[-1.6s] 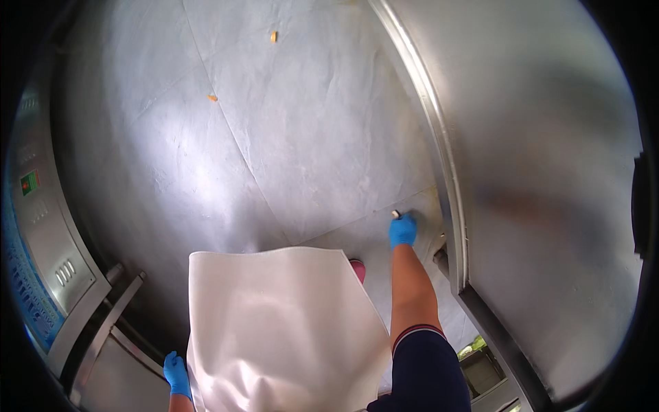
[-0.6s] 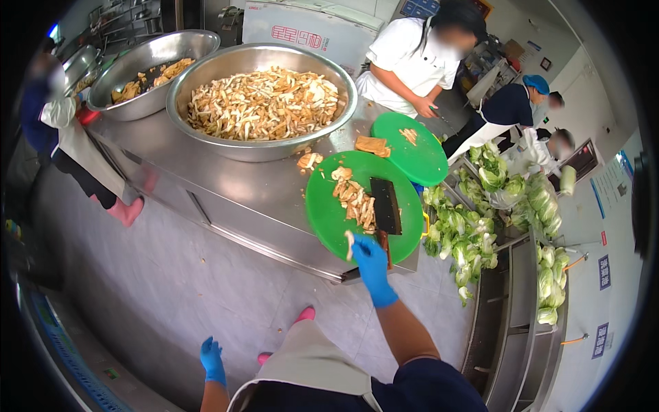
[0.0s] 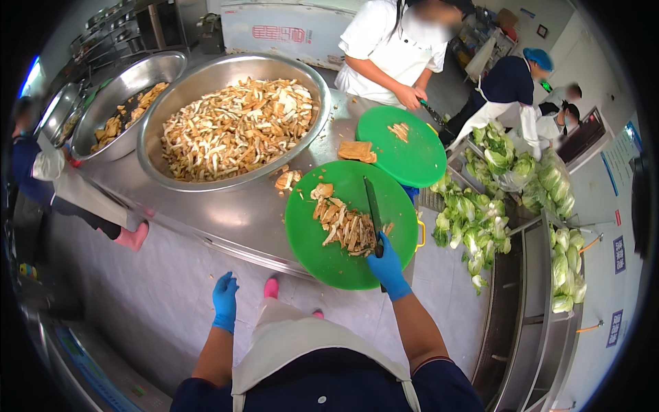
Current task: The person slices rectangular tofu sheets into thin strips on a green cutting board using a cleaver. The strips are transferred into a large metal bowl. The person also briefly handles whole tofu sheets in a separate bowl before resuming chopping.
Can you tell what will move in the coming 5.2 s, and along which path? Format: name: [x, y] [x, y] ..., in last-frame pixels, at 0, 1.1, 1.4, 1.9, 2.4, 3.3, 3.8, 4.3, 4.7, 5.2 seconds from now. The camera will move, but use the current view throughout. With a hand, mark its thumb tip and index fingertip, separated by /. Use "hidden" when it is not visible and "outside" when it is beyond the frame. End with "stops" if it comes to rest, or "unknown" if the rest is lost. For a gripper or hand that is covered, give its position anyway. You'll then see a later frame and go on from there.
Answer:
cleaver with wooden handle: [374, 216] [340, 235] [335, 230] [328, 225] [327, 228] [316, 230] [309, 227] [338, 237] [331, 220] [332, 221]
small tofu piece: [322, 192] [316, 225] [316, 222] [316, 222] [314, 221] [308, 223] hidden hidden hidden hidden
small tofu piece: [287, 180] [287, 180] hidden hidden hidden hidden hidden [300, 194] [311, 217] [315, 219]
left hand: [233, 281]/[231, 273] [307, 229]/[312, 224] [301, 233]/[301, 227] [306, 233]/[302, 231] [307, 232]/[302, 230] [305, 229]/[300, 228] [283, 206]/[278, 194] [297, 204]/[295, 196] [300, 233]/[299, 222] [303, 231]/[302, 224]
right hand: [367, 256]/[382, 232] [332, 271]/[354, 247] [328, 270]/[340, 239] [324, 266]/[333, 233] [325, 268]/[333, 236] [316, 265]/[324, 234] [311, 265]/[321, 234] [331, 273]/[349, 247] [324, 266]/[336, 233] [325, 260]/[336, 225]

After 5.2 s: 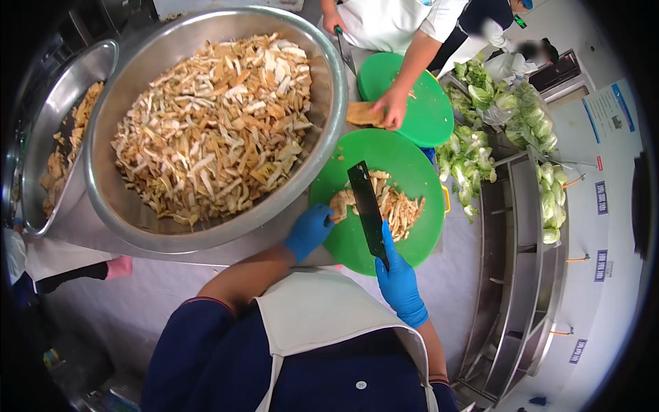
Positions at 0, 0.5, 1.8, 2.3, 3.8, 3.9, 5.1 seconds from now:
cleaver with wooden handle: [368, 211] [357, 215] [350, 216] [352, 219] [389, 213] [389, 209] [405, 151]
pile of tofu strips: [396, 208] [396, 208] [396, 208] [396, 208] [389, 197] [389, 193] hidden
left hand: [327, 222]/[325, 215] [328, 221]/[328, 214] [322, 218]/[320, 215] [322, 218]/[318, 217] [387, 202]/[378, 175] [388, 197]/[378, 173] [293, 234]/[297, 208]
right hand: [379, 262]/[388, 227] [372, 258]/[373, 224] [363, 264]/[366, 229] [364, 266]/[369, 232] [379, 243]/[380, 239] [378, 241]/[378, 233] [401, 193]/[403, 191]

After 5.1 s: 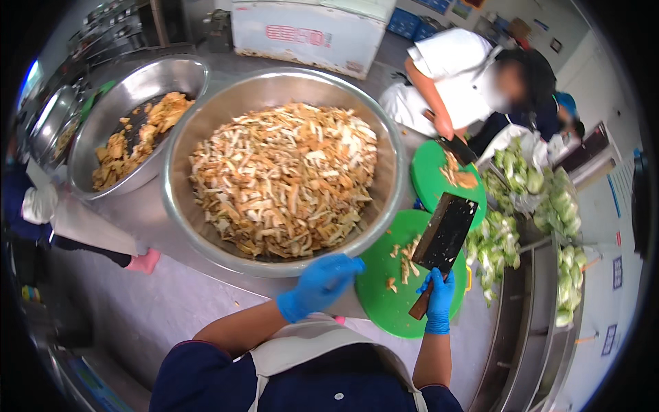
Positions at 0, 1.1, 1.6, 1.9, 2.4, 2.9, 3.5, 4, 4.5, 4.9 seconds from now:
cleaver with wooden handle: [444, 235] [403, 282] [425, 226] [425, 260] [395, 286] hidden hidden hidden hidden hidden
bunch of tofu sheets: hidden hidden hidden hidden hidden hidden [112, 143] [147, 172] [137, 157] [138, 159]
left hand: [348, 283]/[360, 263] [409, 280]/[410, 258] [354, 194]/[351, 172] [210, 267]/[187, 253] [163, 326]/[149, 326] [124, 252]/[110, 240] [93, 162]/[87, 164] [125, 162]/[126, 171] [126, 151]/[132, 164] [121, 158]/[125, 170]
right hand: [434, 269]/[436, 267] [393, 311]/[394, 308] [417, 279]/[421, 261] [429, 296]/[435, 281] [352, 256]/[352, 238] [194, 208]/[190, 196] [131, 151]/[141, 134] [164, 179]/[190, 159] [168, 107]/[187, 99] [172, 121]/[189, 110]

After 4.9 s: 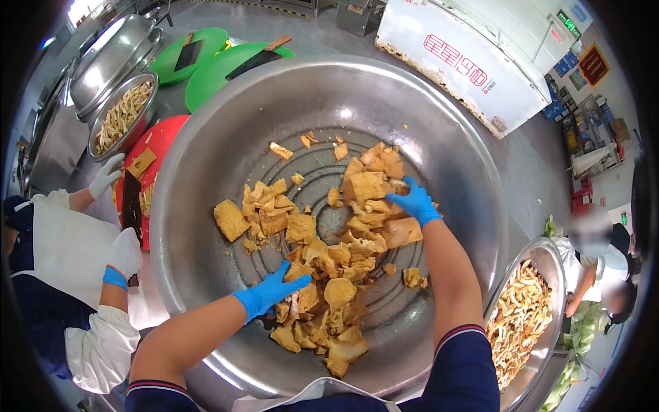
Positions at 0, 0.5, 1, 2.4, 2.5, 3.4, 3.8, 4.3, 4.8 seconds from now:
bunch of tofu sheets: [329, 266] [329, 282] [328, 271] [328, 307] [329, 304] [325, 288] [393, 268] [513, 391] outside
left hand: [310, 277]/[286, 263] [308, 264]/[293, 257] [308, 276]/[289, 264] [321, 294]/[310, 269] [324, 293]/[313, 270] [316, 279]/[317, 269] [387, 271]/[397, 238] [525, 399]/[527, 379] outside
right hand: [384, 197]/[402, 177] [357, 291]/[362, 282] [345, 172]/[361, 148] [343, 291]/[368, 290] [343, 290]/[365, 284] [335, 282]/[360, 273] [424, 280]/[440, 235] [531, 404]/[540, 371] outside

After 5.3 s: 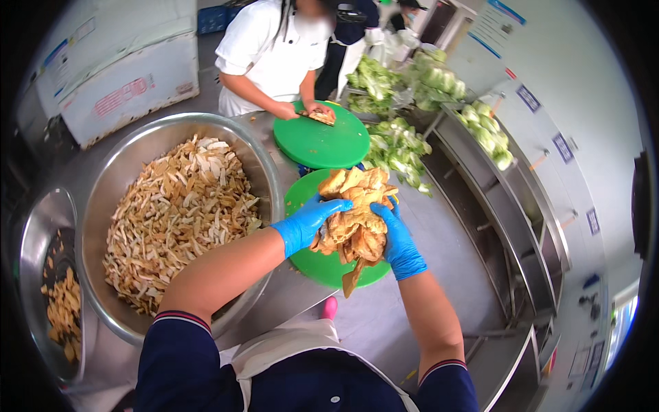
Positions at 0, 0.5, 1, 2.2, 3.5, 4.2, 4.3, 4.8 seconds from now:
cleaver with wooden handle: [350, 236] [350, 236] [343, 231] [362, 230] [351, 239] [354, 234] [354, 234] [347, 249]
bunch of tofu sheets: [354, 216] [303, 195] [292, 188] stops
flat tofu sheet: hidden hidden [314, 215] [349, 238] [344, 243] [334, 258] stops
left hand: [351, 203]/[352, 192] [298, 186]/[271, 183] [303, 237]/[287, 237] [340, 263]/[333, 271] [337, 262]/[330, 271] [322, 271]/[315, 275] stops
right hand: [373, 205]/[377, 193] [318, 181]/[316, 176] [361, 265]/[357, 236] [387, 259]/[375, 238] [379, 268]/[363, 247] [381, 265]/[369, 241] [384, 266]/[370, 242] [376, 271]/[359, 252]

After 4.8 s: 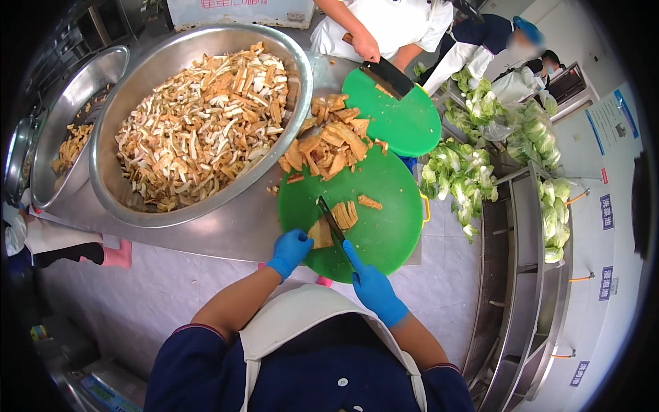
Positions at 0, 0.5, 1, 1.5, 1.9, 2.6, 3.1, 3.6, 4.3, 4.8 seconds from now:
cleaver with wooden handle: [335, 230] [336, 229] [332, 230] [329, 234] [325, 238] [324, 235] [314, 244] [395, 221] [368, 218] [352, 232]
flat tofu sheet: [322, 233] [323, 232] [321, 233] [319, 237] [317, 238] [312, 240] [331, 226] [341, 214] [340, 214] hidden
rectangular tofu sheet: hidden hidden hidden hidden hidden hidden [292, 156] [292, 156] [292, 156] [314, 179]
left hand: [311, 241]/[305, 241] [313, 240]/[306, 242] [312, 241]/[306, 243] [311, 240]/[307, 242] [311, 241]/[306, 241] [308, 249]/[306, 250] [273, 224]/[273, 225] [324, 214]/[323, 211] [285, 178]/[270, 165] [296, 209]/[300, 195]
right hand: [356, 275]/[350, 243] [355, 276]/[350, 244] [354, 278]/[348, 246] [352, 280]/[346, 248] [350, 280]/[343, 249] [348, 281]/[342, 249] [346, 281]/[341, 247] [403, 263]/[414, 233] [382, 262]/[384, 242] [364, 273]/[367, 256]

